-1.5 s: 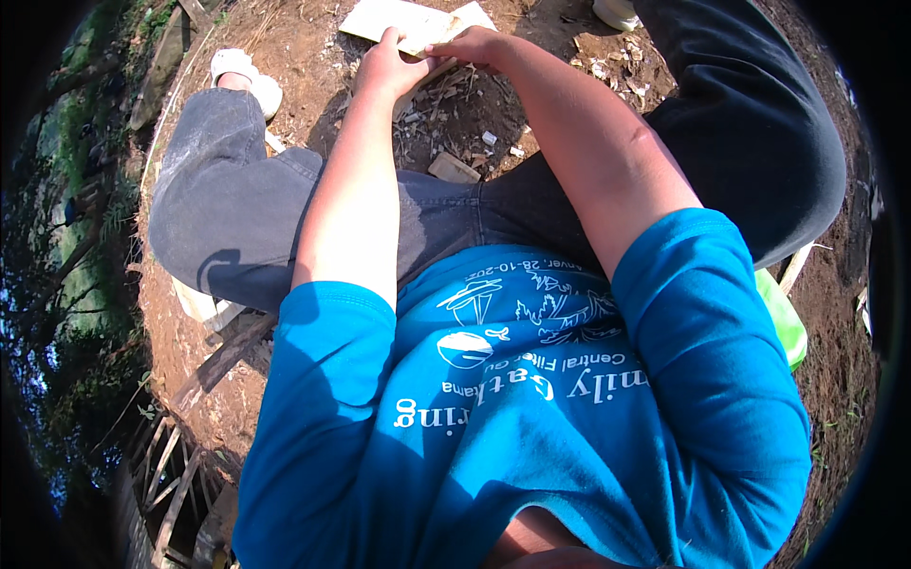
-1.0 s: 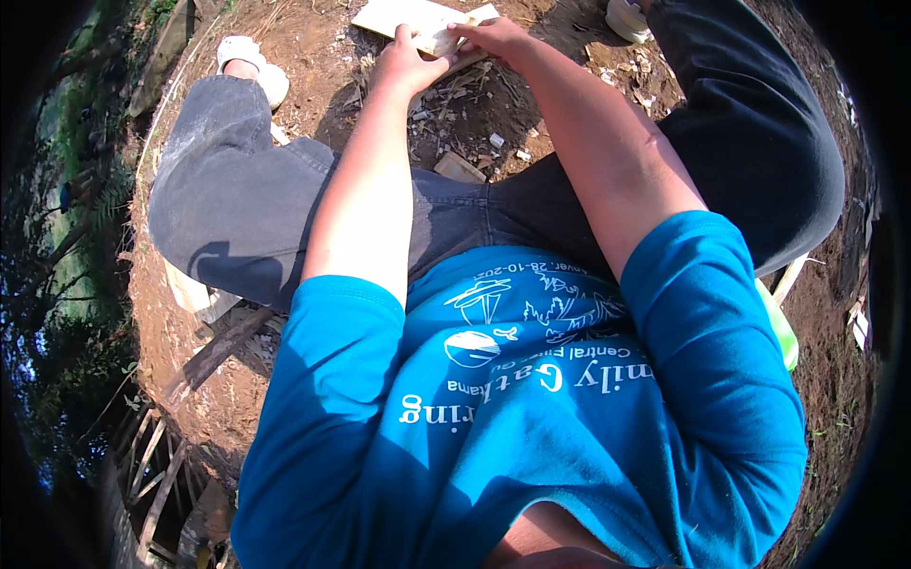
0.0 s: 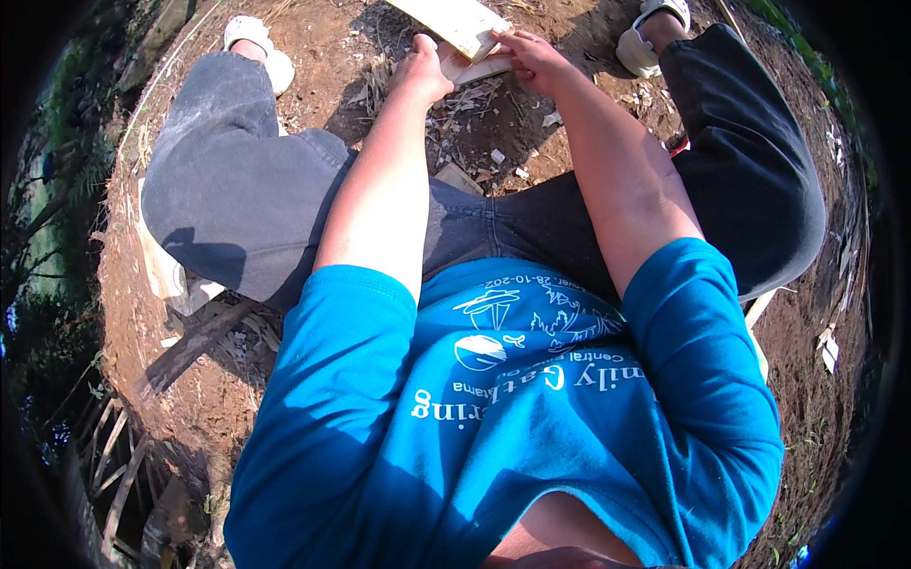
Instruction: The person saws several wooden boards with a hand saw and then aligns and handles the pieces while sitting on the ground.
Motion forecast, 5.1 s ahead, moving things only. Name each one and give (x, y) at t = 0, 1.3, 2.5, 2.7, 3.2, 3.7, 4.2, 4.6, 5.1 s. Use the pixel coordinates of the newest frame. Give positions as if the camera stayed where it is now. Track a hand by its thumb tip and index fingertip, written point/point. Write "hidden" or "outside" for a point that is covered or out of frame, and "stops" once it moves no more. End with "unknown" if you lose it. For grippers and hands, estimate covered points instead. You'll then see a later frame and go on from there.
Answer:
narrow pale wooden plank: (477, 68) (468, 71) (464, 71) (462, 71) (450, 78) stops
left hand: (450, 86)/(421, 47) (466, 38)/(431, 36) (460, 38)/(428, 37) (458, 36)/(419, 36) (457, 65)/(468, 23) (449, 35)/(471, 22) (448, 47)/(479, 22) (437, 53)/(488, 13) (437, 52)/(462, 3)
right hand: (490, 32)/(496, 43) (477, 43)/(497, 37) (471, 43)/(491, 38) (471, 44)/(490, 38) (476, 42)/(493, 35) (474, 43)/(490, 34) stops

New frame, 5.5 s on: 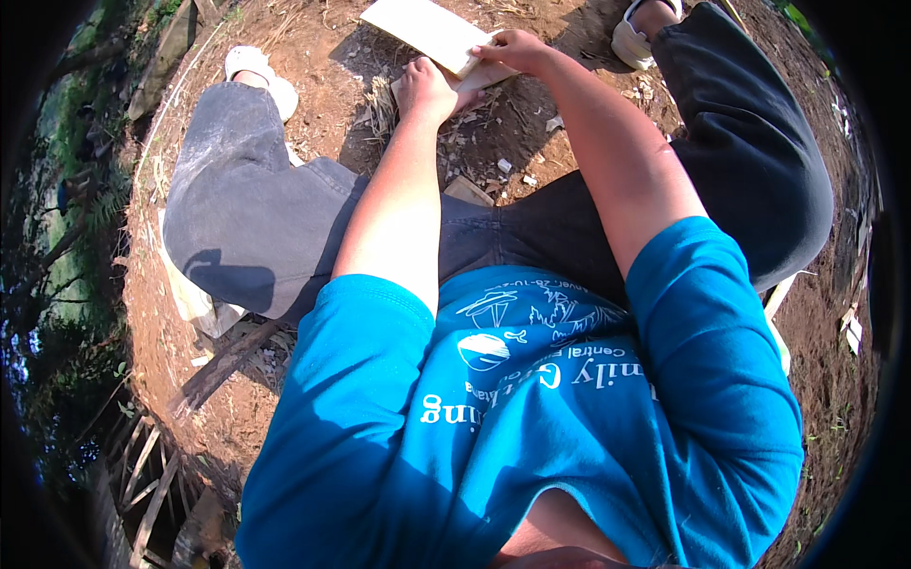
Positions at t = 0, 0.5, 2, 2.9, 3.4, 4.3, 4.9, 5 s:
wide pale wooden board: (427, 31) (438, 30) (469, 46) (431, 34) stops
narrow pale wooden plank: (464, 85) (464, 100) (489, 111) (453, 89) (447, 86) (448, 85) stops
left hand: (474, 94)/(419, 61) (475, 94)/(437, 77) (490, 124)/(465, 94) (457, 103)/(436, 76) (439, 99)/(425, 73) (453, 93)/(418, 64) (457, 72)/(422, 40) (456, 74)/(423, 39)
right hand: (467, 55)/(489, 51) (463, 56)/(489, 55) (520, 65)/(525, 66) (475, 54)/(488, 54) (465, 56)/(480, 57) (472, 54)/(481, 52) (483, 43)/(486, 46) (482, 43)/(484, 46)

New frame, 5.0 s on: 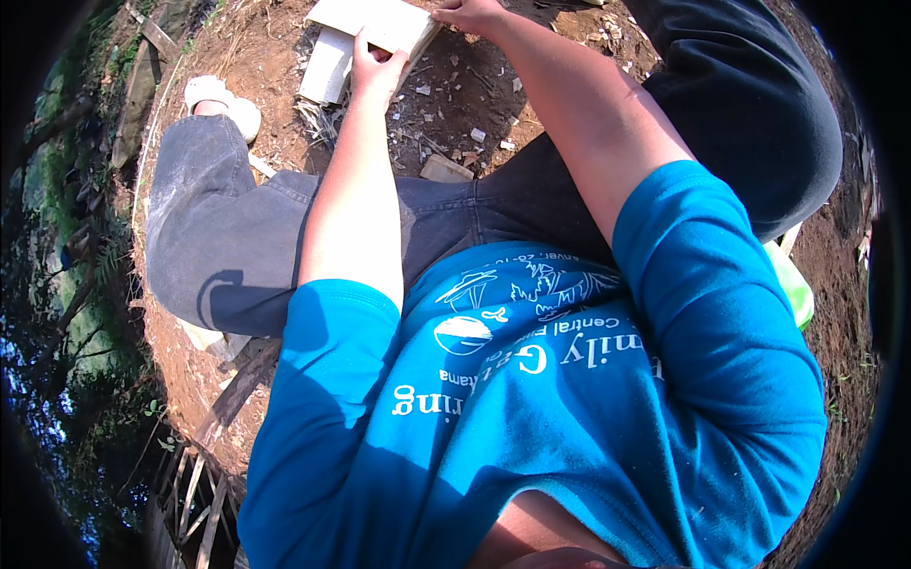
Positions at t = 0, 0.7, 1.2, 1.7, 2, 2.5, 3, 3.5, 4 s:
wide pale wooden board: (372, 18) (369, 21) (370, 19) (373, 21) (385, 28) (393, 32) (399, 28) hidden hidden
left hand: (412, 52)/(371, 25) (413, 52)/(369, 29) (406, 56)/(364, 32) (395, 56)/(367, 24) (394, 56)/(367, 22) (398, 48)/(369, 17) (394, 35)/(377, 13) (410, 13)/(407, 15) (410, 18)/(414, 13)
right hand: (432, 15)/(437, 18) (431, 17)/(435, 20) (432, 14)/(438, 17) (411, 2)/outside (419, 11)/(418, 8) (418, 6)/outside (423, 9)/outside (407, 6)/(416, 0) (414, 19)/(420, 20)

